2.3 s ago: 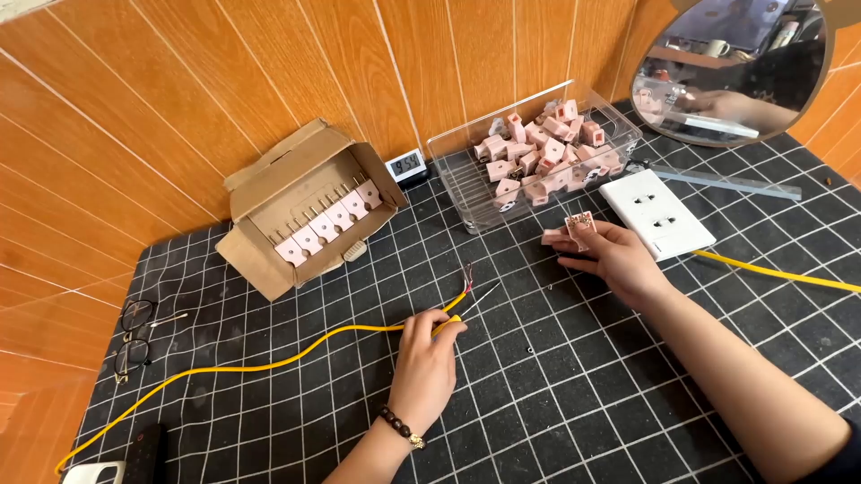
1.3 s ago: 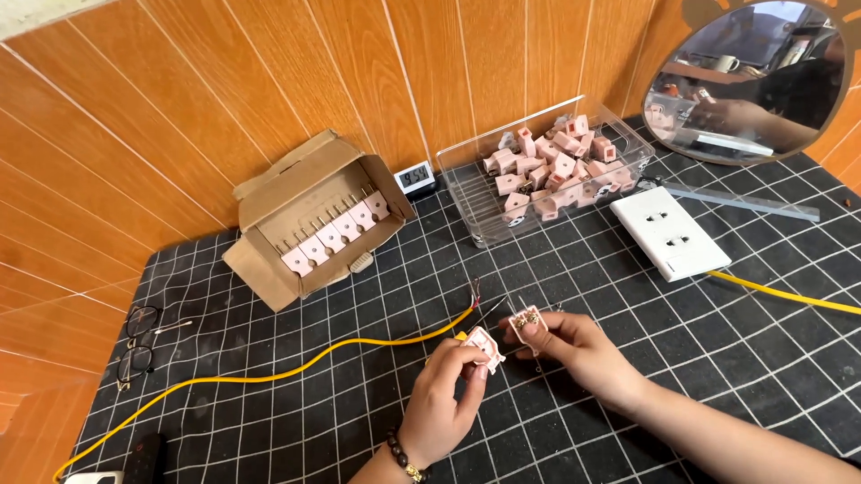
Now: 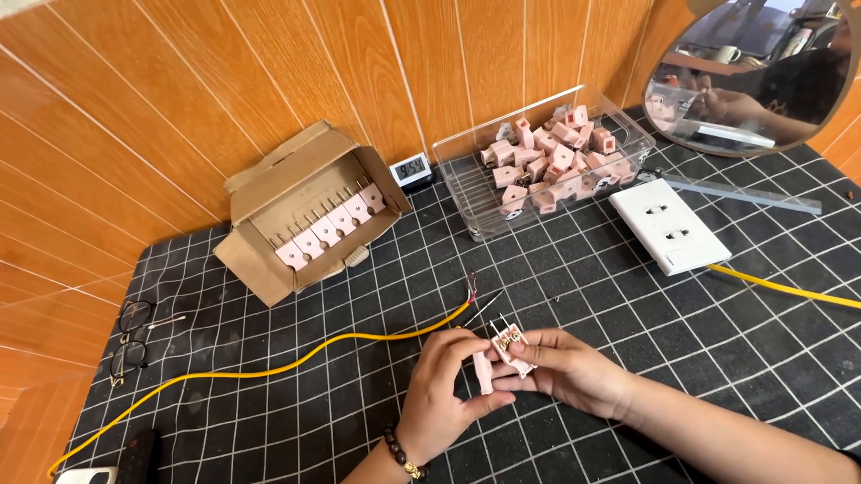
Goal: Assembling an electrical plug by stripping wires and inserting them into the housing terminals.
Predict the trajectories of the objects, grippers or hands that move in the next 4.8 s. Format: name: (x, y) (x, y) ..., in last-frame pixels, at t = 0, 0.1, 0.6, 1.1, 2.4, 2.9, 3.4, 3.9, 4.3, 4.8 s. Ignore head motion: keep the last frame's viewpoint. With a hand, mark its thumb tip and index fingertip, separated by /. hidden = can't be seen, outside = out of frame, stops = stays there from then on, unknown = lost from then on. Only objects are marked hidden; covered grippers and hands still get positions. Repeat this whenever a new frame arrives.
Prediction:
pink two-prong plug: (513, 347) (516, 340) (520, 336) (509, 348) (529, 315) (528, 315) (539, 299) (548, 294) (541, 296) (503, 341)
left hand: (511, 397)/(487, 344) (511, 398)/(487, 346) (511, 391)/(498, 353) (511, 390)/(493, 355) (495, 364)/(493, 335) (514, 391)/(523, 375) (521, 394)/(526, 372) (496, 381)/(513, 368) (494, 370)/(499, 363) (494, 364)/(493, 349)
right hand: (512, 348)/(486, 353) (515, 340)/(493, 342) (518, 334)/(496, 347) (517, 336)/(494, 353) (535, 331)/(532, 298) (526, 324)/(512, 319) (539, 306)/(520, 304) (546, 298)/(528, 304) (538, 303)/(524, 297) (505, 366)/(490, 339)

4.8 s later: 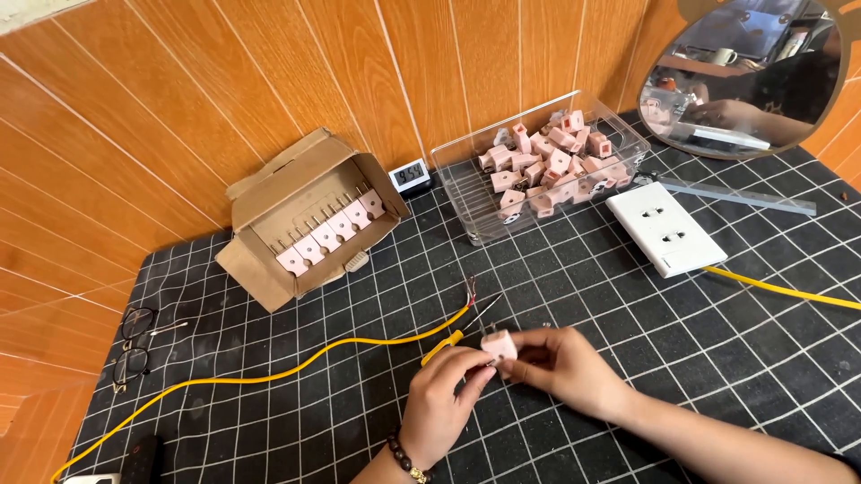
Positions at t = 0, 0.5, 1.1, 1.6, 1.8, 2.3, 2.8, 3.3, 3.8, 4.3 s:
pink two-prong plug: (499, 347) (492, 354) (477, 348) (459, 336) (470, 344) (495, 370) (495, 370) (499, 366) (533, 293) (535, 289)
yellow-handled screwdriver: (453, 337) (453, 337) (453, 337) (453, 337) (453, 337) (453, 337) (453, 337) (453, 337) (458, 332) (468, 356)
left hand: (490, 371)/(490, 355) (493, 372)/(493, 363) (482, 358)/(476, 339) (456, 340)/(462, 327) (470, 349)/(472, 334) (497, 376)/(499, 356) (496, 377)/(497, 352) (495, 379)/(496, 345) (449, 349)/(454, 320) (473, 368)/(470, 338)
right hand: (502, 372)/(487, 345) (501, 381)/(484, 355) (516, 365)/(507, 336) (532, 371)/(522, 351) (539, 377)/(533, 367) (512, 363)/(514, 367) (513, 359)/(497, 375) (504, 391)/(492, 371) (534, 308)/(531, 298) (537, 307)/(532, 294)

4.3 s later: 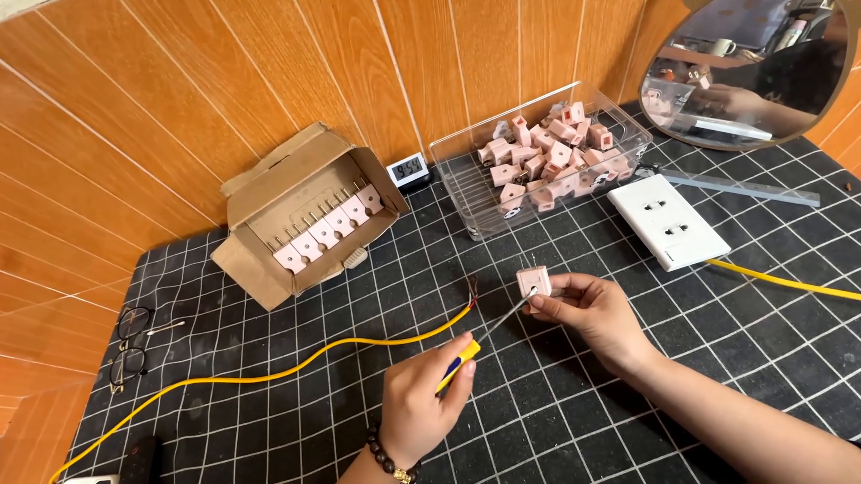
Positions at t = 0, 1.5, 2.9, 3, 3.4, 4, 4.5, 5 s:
left hand: (472, 365)/(468, 334) (459, 358)/(455, 324) (463, 363)/(464, 340) (460, 364)/(462, 340) (457, 365)/(462, 342) (457, 356)/(463, 337) (466, 357)/(472, 338) (462, 362)/(479, 362)
right hand: (536, 302)/(531, 289) (529, 317)/(540, 307) (544, 299)/(540, 285) (542, 300)/(540, 284) (536, 312)/(534, 289) (535, 315)/(550, 305) (535, 315)/(547, 306) (531, 318)/(543, 309)

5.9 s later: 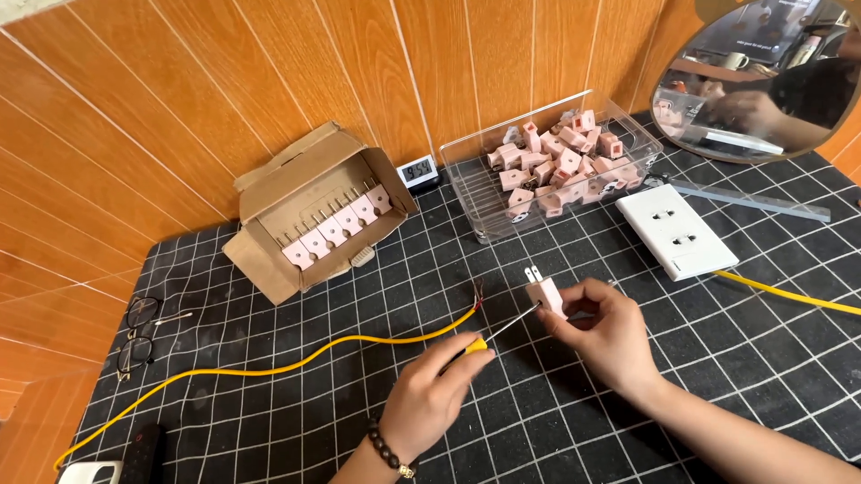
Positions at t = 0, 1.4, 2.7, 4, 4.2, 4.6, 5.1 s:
pink two-prong plug: (545, 296) (541, 305) (422, 261) (357, 169) stops
yellow-handled screwdriver: (476, 346) (483, 361) (458, 351) stops
left hand: (471, 364)/(490, 352) (483, 368)/(504, 377) (399, 281)/(400, 256) (523, 213)/(510, 208) (571, 179)/(553, 182) (590, 172)/(577, 182) (588, 173)/(566, 193)
right hand: (542, 315)/(552, 309) (541, 328)/(555, 313) (507, 379)/(495, 366) (505, 407)/(497, 400) (507, 409)/(499, 404) (509, 411)/(502, 410) (507, 411)/(505, 409)

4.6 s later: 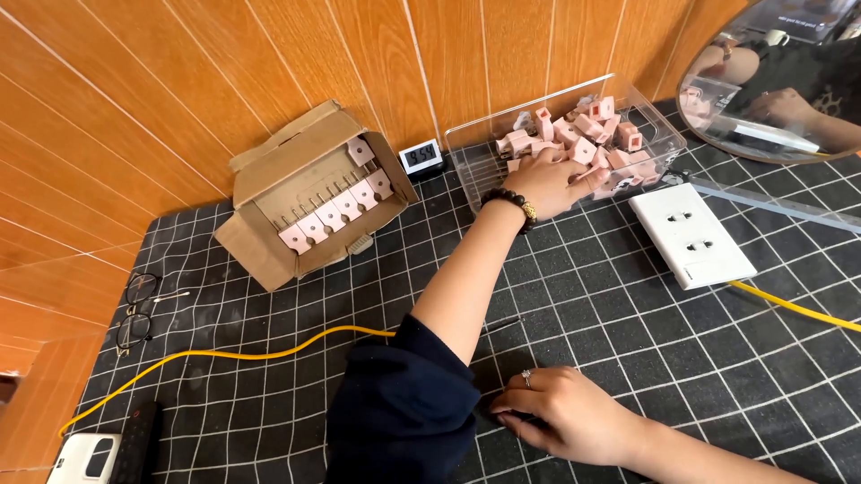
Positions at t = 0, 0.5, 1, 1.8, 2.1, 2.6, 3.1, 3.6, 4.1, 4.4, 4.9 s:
yellow-handled screwdriver: (454, 348) (454, 348) (454, 348) (454, 348) (454, 348) (454, 348) (469, 337) (456, 359) (454, 353) (452, 351) (459, 348)
pink two-prong plug: hidden hidden hidden hidden hidden (536, 370) (557, 304) (548, 299) (534, 310) stops
left hand: (605, 171)/(591, 178) (603, 171)/(578, 189) (607, 174)/(578, 169) (601, 156)/(551, 200) (548, 128)/(538, 167) (508, 376)/(509, 376) (465, 347)/(478, 327) (455, 366)/(456, 350) (450, 357)/(452, 342) (449, 356)/(456, 343) (452, 348)/(467, 338)
right hand: (501, 418)/(495, 415) (500, 417)/(497, 414) (502, 413)/(515, 416) (504, 412)/(500, 406) (504, 397)/(495, 394) (539, 334)/(507, 354) (560, 306)/(537, 290) (570, 298)/(534, 280) (550, 314)/(519, 290) (538, 320)/(514, 305) (536, 338)/(533, 289)

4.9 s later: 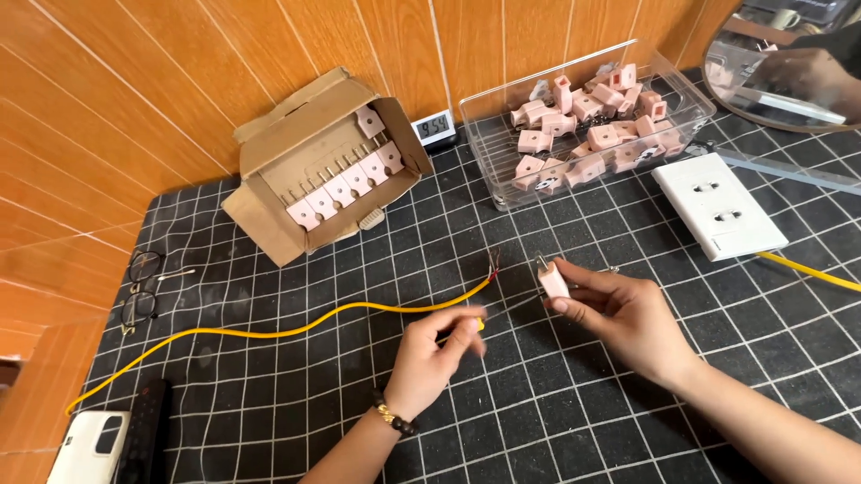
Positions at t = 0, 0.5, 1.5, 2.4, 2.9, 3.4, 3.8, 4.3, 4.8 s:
yellow-handled screwdriver: (478, 324) (469, 324) (465, 325) (465, 326) (462, 331) (468, 332) (469, 328) (467, 322) (479, 328)
left hand: (473, 323)/(487, 314) (471, 333)/(473, 315) (459, 335)/(473, 315) (462, 332)/(466, 315) (446, 328)/(459, 315) (455, 331)/(469, 321) (454, 329)/(468, 314) (460, 329)/(467, 312) (468, 335)/(479, 318)
right hand: (559, 313)/(554, 263) (554, 313)/(547, 267) (557, 308)/(548, 270) (552, 312)/(543, 276) (548, 318)/(538, 278) (550, 315)/(541, 272) (558, 309)/(540, 270) (561, 307)/(564, 273) (555, 315)/(567, 277)

